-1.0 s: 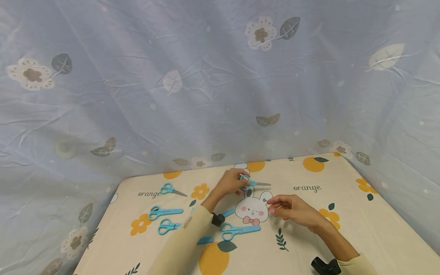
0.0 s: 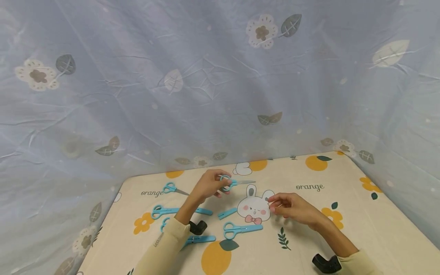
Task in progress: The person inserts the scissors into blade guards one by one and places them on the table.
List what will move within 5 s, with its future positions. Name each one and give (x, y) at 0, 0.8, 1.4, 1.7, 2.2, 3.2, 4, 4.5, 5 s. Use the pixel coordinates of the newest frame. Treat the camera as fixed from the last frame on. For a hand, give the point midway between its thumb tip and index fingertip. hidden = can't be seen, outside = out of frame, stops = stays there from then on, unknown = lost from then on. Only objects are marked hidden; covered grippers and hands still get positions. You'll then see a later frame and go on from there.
blue-handled scissors: (236, 183) (215, 190) (204, 194) (201, 194) (200, 194) (202, 196) (202, 195) (205, 196) (210, 195)
blue plastic blade guard: (228, 213) (228, 213) (228, 213) (228, 213) (228, 213) (225, 211) (230, 202) (250, 193) (270, 192)
left hand: (231, 178) (210, 186) (198, 190) (196, 190) (195, 190) (196, 192) (196, 192) (198, 192) (204, 191)
right hand: (268, 205) (258, 201) (244, 199) (237, 200) (230, 203) (225, 211) (229, 204) (250, 194) (270, 193)

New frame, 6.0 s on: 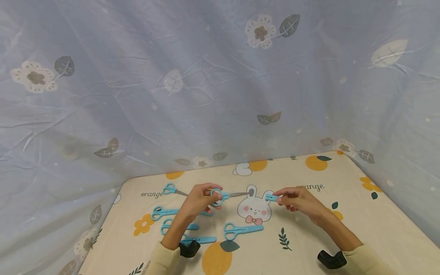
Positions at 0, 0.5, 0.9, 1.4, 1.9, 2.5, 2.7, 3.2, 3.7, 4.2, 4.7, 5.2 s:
blue-handled scissors: (227, 196) (235, 197) (237, 197) (236, 198) (236, 198) (234, 197) (234, 198) (235, 198) (238, 199) stops
blue plastic blade guard: (273, 198) (272, 198) (270, 198) (267, 196) (264, 197) (264, 197) (264, 197) (262, 199) (261, 199) (258, 200) stops
left hand: (222, 192) (229, 193) (231, 192) (231, 193) (231, 193) (229, 194) (228, 194) (230, 195) (233, 195) (235, 196) stops
right hand: (274, 197) (274, 198) (271, 197) (267, 195) (264, 196) (265, 196) (264, 196) (262, 198) (260, 198) (258, 199) stops

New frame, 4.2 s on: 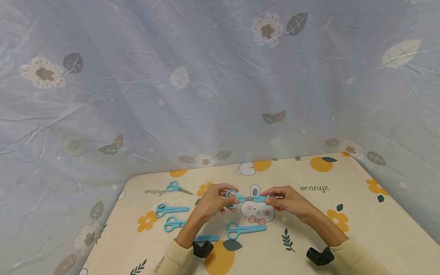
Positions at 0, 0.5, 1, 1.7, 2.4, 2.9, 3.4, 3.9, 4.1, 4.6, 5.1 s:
left hand: (238, 195) (239, 196) (240, 196) (241, 198) (243, 198) (244, 198) (245, 199) (245, 200) (245, 200) (244, 202) (240, 199)

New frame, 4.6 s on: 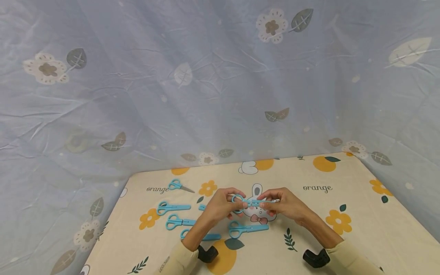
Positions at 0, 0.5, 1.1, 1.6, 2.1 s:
left hand: (246, 201) (242, 198) (236, 193) (235, 197) (236, 200)
right hand: (258, 202) (260, 200) (265, 197) (268, 195) (269, 194)

